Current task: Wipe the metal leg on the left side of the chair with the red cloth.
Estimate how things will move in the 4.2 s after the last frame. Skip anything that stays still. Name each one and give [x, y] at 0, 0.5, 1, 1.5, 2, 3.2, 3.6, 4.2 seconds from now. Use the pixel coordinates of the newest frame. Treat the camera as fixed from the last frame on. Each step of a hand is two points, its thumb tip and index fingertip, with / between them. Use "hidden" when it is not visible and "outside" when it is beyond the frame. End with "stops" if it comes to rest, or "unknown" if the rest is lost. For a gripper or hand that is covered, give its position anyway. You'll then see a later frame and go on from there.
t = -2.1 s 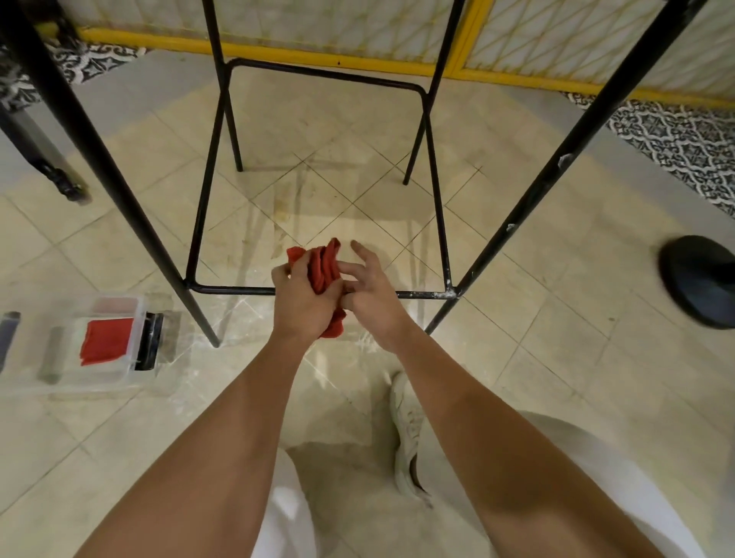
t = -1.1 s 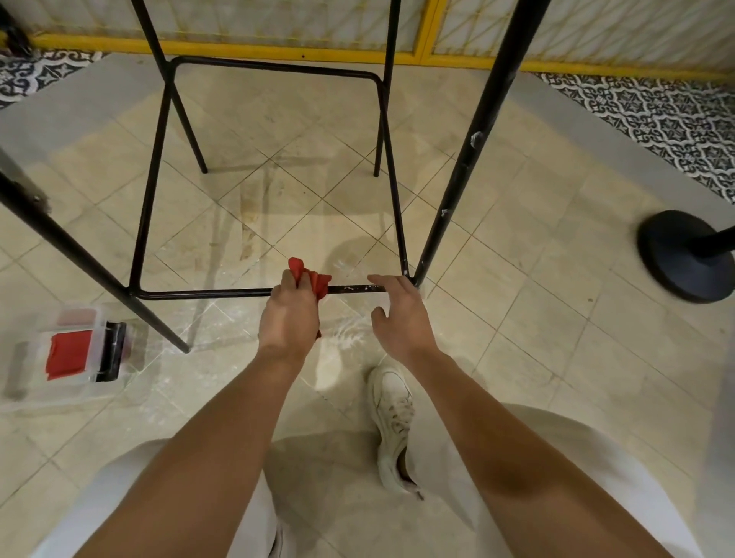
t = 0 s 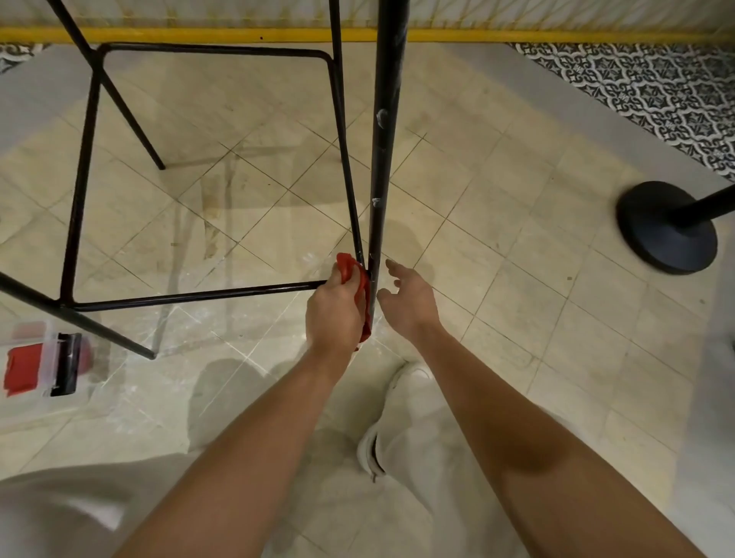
red cloth: [357, 288] [358, 278] [352, 273] [306, 284] [293, 287] [357, 281] stops
left hand: [360, 284]/[356, 270] [363, 268]/[370, 252] [355, 274]/[359, 258] [305, 288]/[306, 271] [289, 286]/[288, 267] [364, 268]/[363, 264] [359, 267]/[359, 271] [361, 269]/[358, 277]
right hand: [381, 289]/[390, 258] [384, 284]/[393, 253] [384, 282]/[390, 252] [378, 281]/[387, 250] [372, 281]/[374, 253] [376, 298]/[389, 251] [376, 291]/[393, 250] [382, 291]/[398, 248]

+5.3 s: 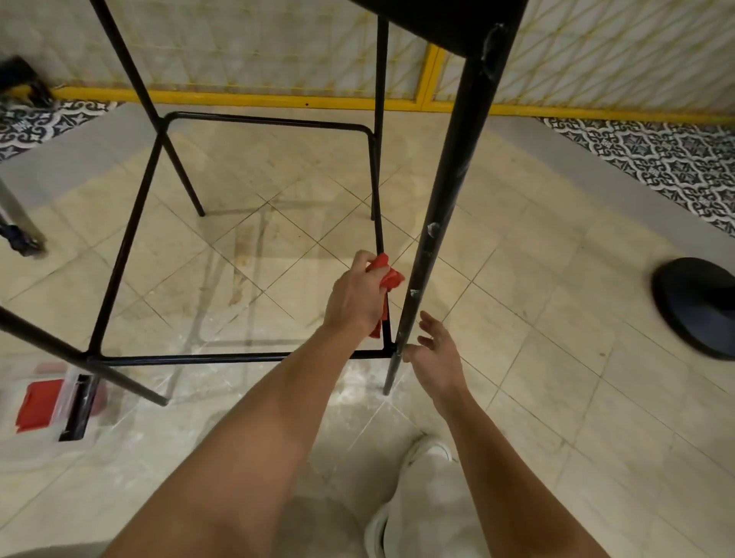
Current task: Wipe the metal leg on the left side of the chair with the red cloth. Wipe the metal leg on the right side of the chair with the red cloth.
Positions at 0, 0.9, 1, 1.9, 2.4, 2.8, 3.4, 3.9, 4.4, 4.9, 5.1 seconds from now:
red cloth: [385, 285] [384, 362] [384, 360] [352, 360] [374, 359] [305, 355] [266, 355] [243, 354] [377, 373] [406, 383] [429, 401]
left hand: [390, 273]/[387, 265] [390, 343]/[387, 339] [391, 344]/[388, 333] [351, 357]/[357, 338] [366, 349]/[366, 329] [302, 351]/[303, 338] [261, 352]/[268, 340] [240, 351]/[242, 342] [380, 371]/[393, 357] [405, 387]/[416, 344] [471, 436]/[455, 325]
right hand: [400, 350]/[421, 312] [402, 356]/[423, 315] [405, 357]/[426, 316] [406, 362]/[424, 319] [406, 365]/[421, 321] [401, 368]/[417, 326] [391, 360]/[400, 322] [390, 363]/[400, 326] [392, 360]/[412, 321] [412, 366]/[397, 380] [448, 390]/[442, 352]

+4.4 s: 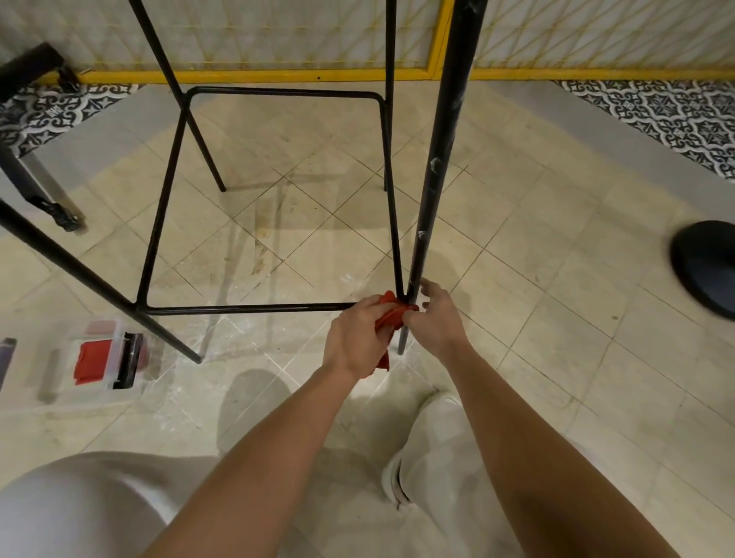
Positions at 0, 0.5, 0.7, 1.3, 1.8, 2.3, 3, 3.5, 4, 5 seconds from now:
red cloth: [390, 319] [415, 314] [433, 315] hidden hidden hidden hidden hidden hidden hidden
left hand: [393, 317]/[405, 305] [414, 318]/[424, 281] [467, 336]/[454, 245] unknown
right hand: [404, 308]/[423, 274] [420, 297]/[407, 310] [449, 306]/[445, 277] unknown

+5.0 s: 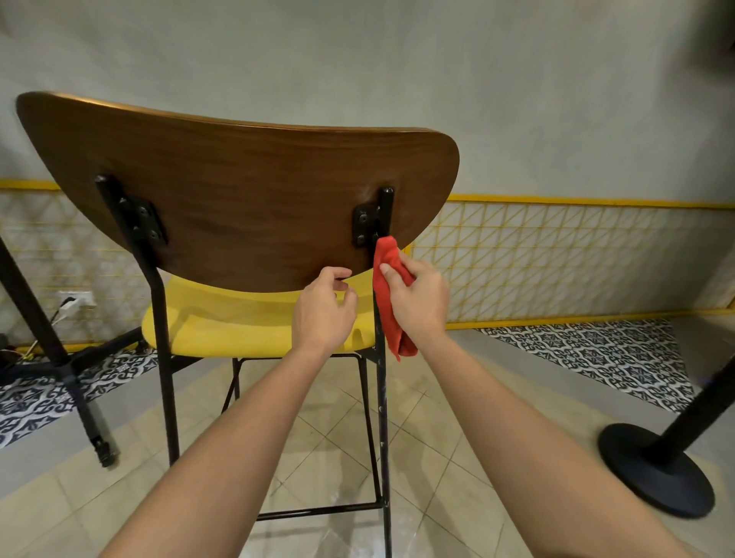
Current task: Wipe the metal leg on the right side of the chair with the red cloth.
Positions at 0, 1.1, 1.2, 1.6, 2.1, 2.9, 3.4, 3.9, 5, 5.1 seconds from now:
red cloth: [389, 293] [375, 258] [377, 257] [377, 268] [381, 270] [393, 286] [388, 305] [381, 293] [411, 352] [412, 338]
left hand: [349, 284]/[346, 268] [348, 294]/[349, 284] [348, 293]/[350, 283] [345, 283]/[347, 274] [352, 275]/[353, 265] [348, 287]/[349, 279] [359, 290]/[356, 284] [349, 287]/[353, 299] [358, 299]/[360, 301] [360, 298]/[360, 300]
right hand: [389, 258]/[400, 245] [378, 274]/[374, 249] [384, 273]/[375, 249] [386, 287]/[375, 263] [390, 291]/[376, 268] [397, 289]/[389, 264] [384, 303]/[377, 285] [383, 302]/[370, 283] [389, 317]/[394, 308] [398, 299]/[405, 288]

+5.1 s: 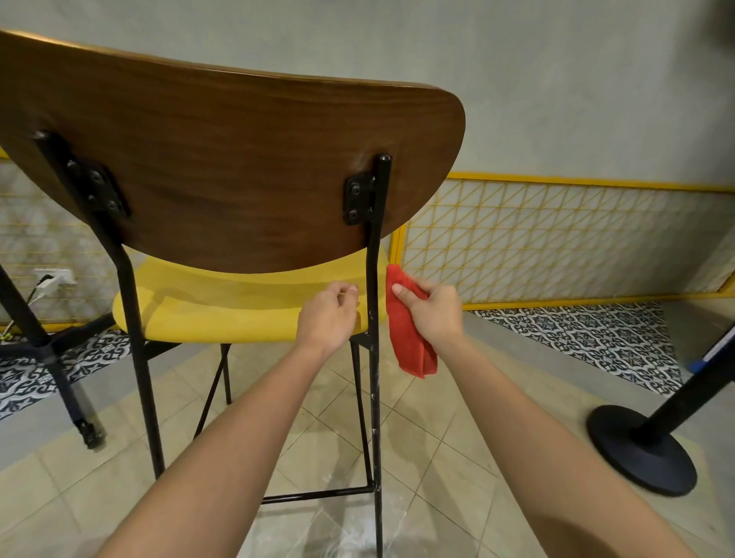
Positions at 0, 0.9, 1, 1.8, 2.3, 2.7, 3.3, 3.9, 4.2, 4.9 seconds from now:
red cloth: [408, 324] [380, 331] [378, 337] [387, 362] [381, 360] [386, 380] [397, 385] [388, 403] [396, 393] [387, 404]
left hand: [352, 281]/[352, 283] [346, 291]/[348, 291] [345, 292]/[347, 290] [347, 310]/[352, 307] [348, 324]/[356, 324] [341, 329]/[352, 330] [343, 340]/[353, 342] [343, 357]/[357, 358] stops
right hand: [394, 283]/[400, 271] [366, 289]/[379, 282] [365, 297]/[381, 289] [366, 329]/[379, 317] [363, 325]/[385, 311] [372, 348]/[388, 333] [379, 349]/[392, 337] [377, 366]/[375, 365] [389, 357]/[384, 350] [378, 368]/[374, 369]

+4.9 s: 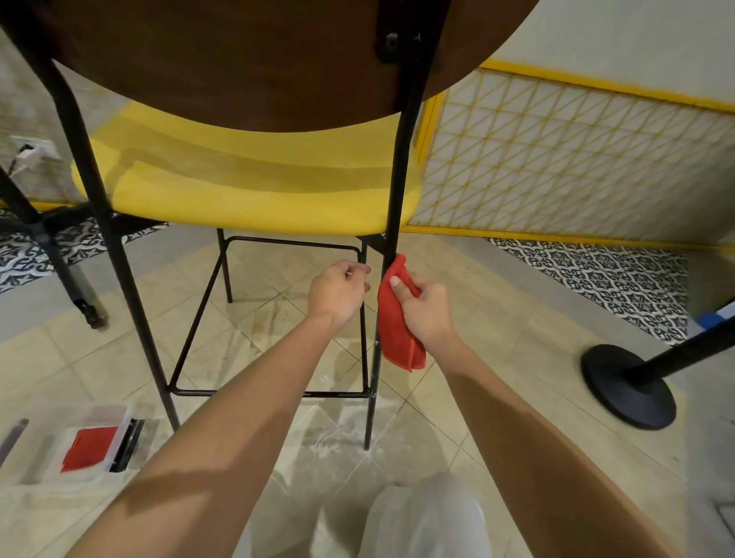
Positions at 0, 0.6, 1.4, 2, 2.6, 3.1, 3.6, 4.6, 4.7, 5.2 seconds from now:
red cloth: [397, 318] [397, 242] [386, 253] [384, 270] [380, 305] [381, 294] [377, 324] [406, 346] [415, 341] [383, 334]
left hand: [357, 264]/[369, 265] [357, 263]/[369, 264] [350, 253]/[357, 255] [350, 268]/[362, 269] [345, 285]/[355, 285] [349, 277]/[357, 281] [347, 295]/[350, 301] [347, 292]/[350, 295] [349, 291]/[353, 294] [354, 292]/[359, 298]
right hand: [393, 277]/[387, 278] [399, 257]/[393, 228] [398, 278]/[382, 250] [405, 294]/[380, 272] [401, 330]/[374, 308] [381, 312]/[373, 290] [382, 341]/[367, 320] [391, 330]/[390, 308] [403, 313]/[412, 288] [380, 298]/[390, 287]

